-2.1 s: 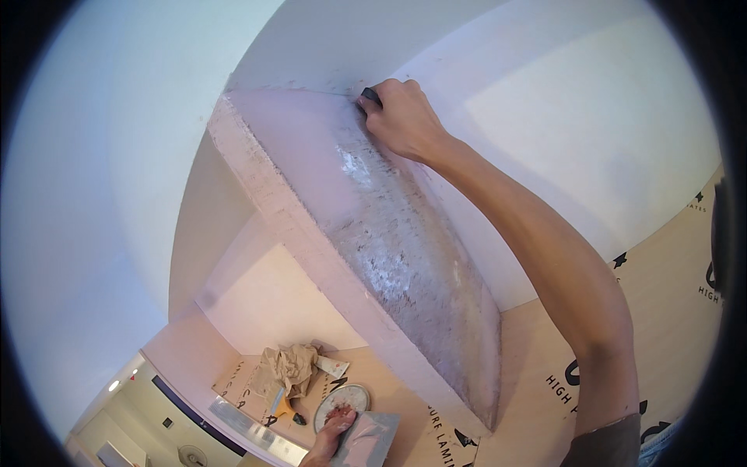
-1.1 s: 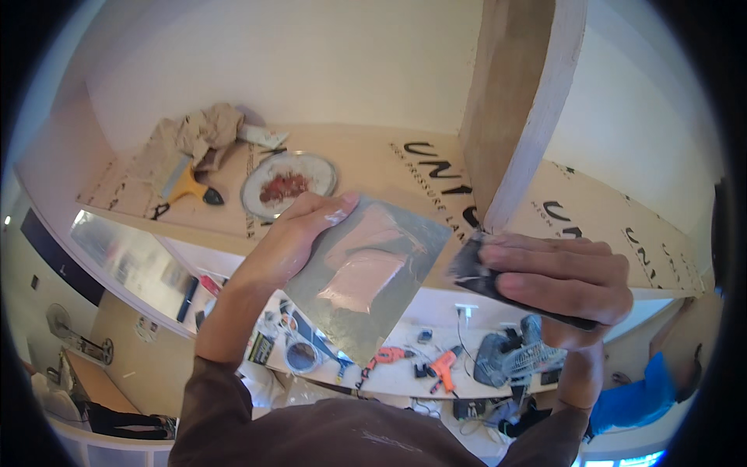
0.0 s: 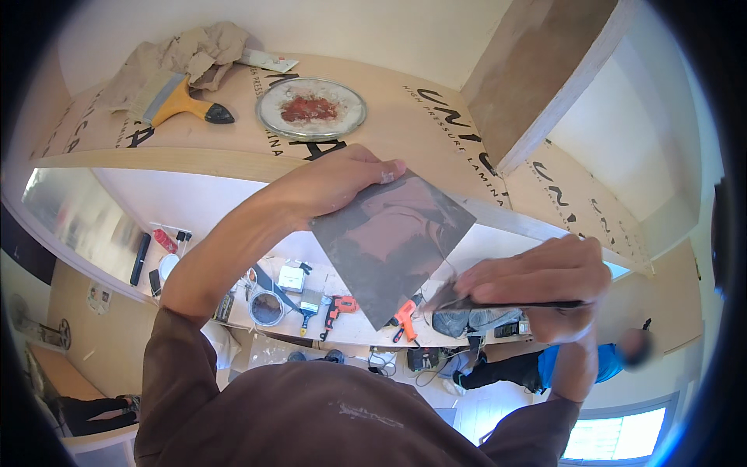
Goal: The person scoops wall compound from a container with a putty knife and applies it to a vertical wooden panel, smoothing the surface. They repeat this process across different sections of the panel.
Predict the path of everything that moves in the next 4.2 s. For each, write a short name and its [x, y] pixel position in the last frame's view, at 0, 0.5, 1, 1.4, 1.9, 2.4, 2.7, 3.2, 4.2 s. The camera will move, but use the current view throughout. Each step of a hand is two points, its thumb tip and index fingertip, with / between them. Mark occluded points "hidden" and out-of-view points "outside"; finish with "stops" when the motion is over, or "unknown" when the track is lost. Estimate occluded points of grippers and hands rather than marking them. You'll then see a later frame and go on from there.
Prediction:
small black-handled putty knife: [496, 302] [464, 310] [476, 336] [515, 299] [586, 89] [546, 37] [542, 24] [542, 19] [553, 29]
wide metal scraper plate with pink compound: [392, 245] [410, 254] [397, 278] [416, 205] [315, 112] [281, 139] [268, 153] [260, 157] [278, 155]
left hand: [406, 167]/[401, 202] [405, 171]/[415, 202] [421, 183]/[413, 223] [423, 129]/[428, 160] [294, 73]/[299, 74] [276, 99]/[280, 120] [264, 105]/[265, 120] [256, 120]/[253, 125] [270, 118]/[271, 121]
right hand: [507, 310]/[486, 296] [462, 336]/[452, 328] [493, 353]/[471, 317] [531, 294]/[513, 291] [592, 87]/[580, 82] [546, 41]/[537, 35] [543, 26]/[534, 20] [543, 20]/[537, 13] [557, 33]/[546, 26]

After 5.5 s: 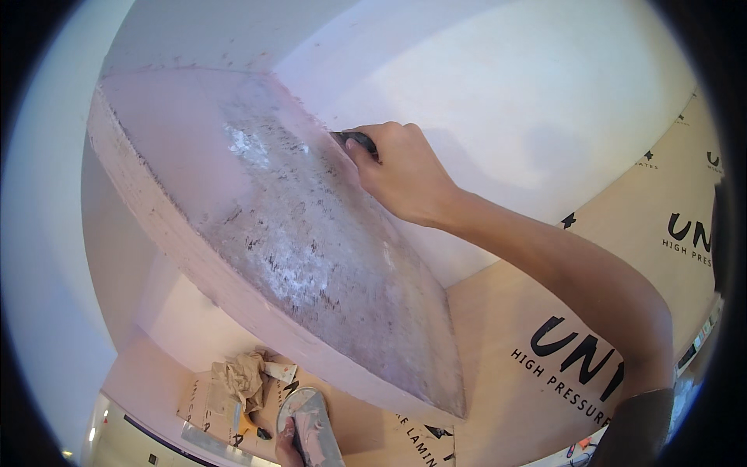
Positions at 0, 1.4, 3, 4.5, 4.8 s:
small black-handled putty knife: [355, 142] outside [600, 356] [381, 191] [373, 197]
wide metal scraper plate with pink compound: [316, 434] [359, 462] [319, 444] [327, 448] [327, 448]
left hand: [278, 418]/[293, 415] [314, 423]/[334, 426] [280, 436]/[297, 413] [296, 426]/[305, 413] [292, 422]/[305, 413]
right hand: [355, 143]/[360, 162] outside [635, 386]/[594, 326] [383, 191]/[378, 190] [373, 203]/[378, 214]

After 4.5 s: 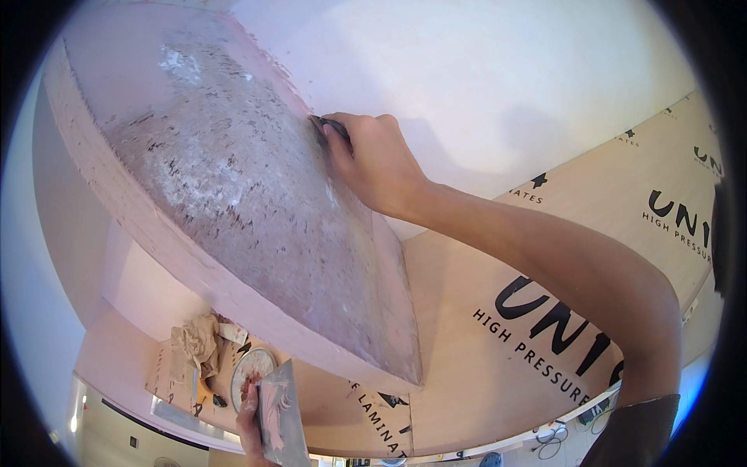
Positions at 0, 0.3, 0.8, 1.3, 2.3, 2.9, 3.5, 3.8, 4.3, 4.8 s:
small black-handled putty knife: [330, 130] [321, 136] [332, 142] [332, 127] [353, 148] [429, 188] outside outside outside outside
wide metal scraper plate with pink compound: [281, 416] [282, 415] [281, 414] [279, 411] [278, 411] [282, 413] [325, 462] outside outside outside
left hand: [247, 391]/[258, 377] [245, 387]/[259, 377] [241, 386]/[257, 380] [240, 387]/[259, 382] [238, 390]/[255, 380] [239, 386]/[254, 374] [290, 423]/[317, 416] [282, 459]/[315, 442] [312, 450]/[334, 459] outside/[338, 449]
right hand: [332, 129]/[329, 130] [321, 141]/[327, 155] [334, 134]/[330, 139] [332, 127]/[338, 146] [354, 149]/[344, 148] [427, 189]/[420, 182] outside outside outside outside

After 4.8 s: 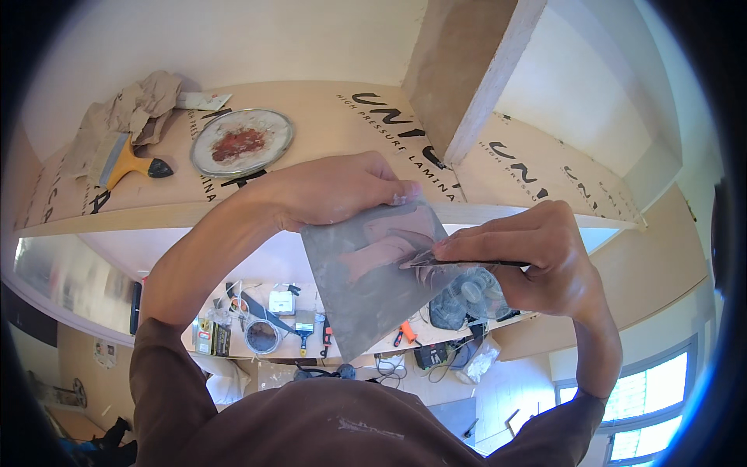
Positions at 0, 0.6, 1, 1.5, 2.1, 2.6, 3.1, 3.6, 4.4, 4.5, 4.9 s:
small black-handled putty knife: [460, 263] [575, 147] [497, 54] [460, 42] [451, 35] [445, 34] [445, 35] [462, 50] [541, 103] [589, 133] [438, 245]
wide metal scraper plate with pink compound: [377, 269] [354, 180] [245, 169] [184, 202] [166, 256] [188, 225] [204, 202] [144, 240] [255, 185] [331, 156] [365, 249]
left hand: [427, 191]/[389, 206] [346, 112]/[346, 134] [208, 124]/[203, 129] [142, 189]/[160, 169] [105, 239]/[119, 216] [138, 201]/[155, 180] [155, 194]/[173, 172] [99, 253]/[111, 231] [181, 160]/[187, 150] [258, 114]/[271, 118] [381, 160]/[349, 185]
right hand: [491, 257]/[451, 250] [585, 137]/[564, 127] [499, 54]/[488, 54] [463, 45]/[453, 36] [454, 36]/[445, 29] [445, 38]/[439, 40] [448, 34]/[439, 27] [467, 53]/[456, 50] [551, 112]/[541, 97] [580, 123]/[565, 105] [483, 277]/[442, 232]

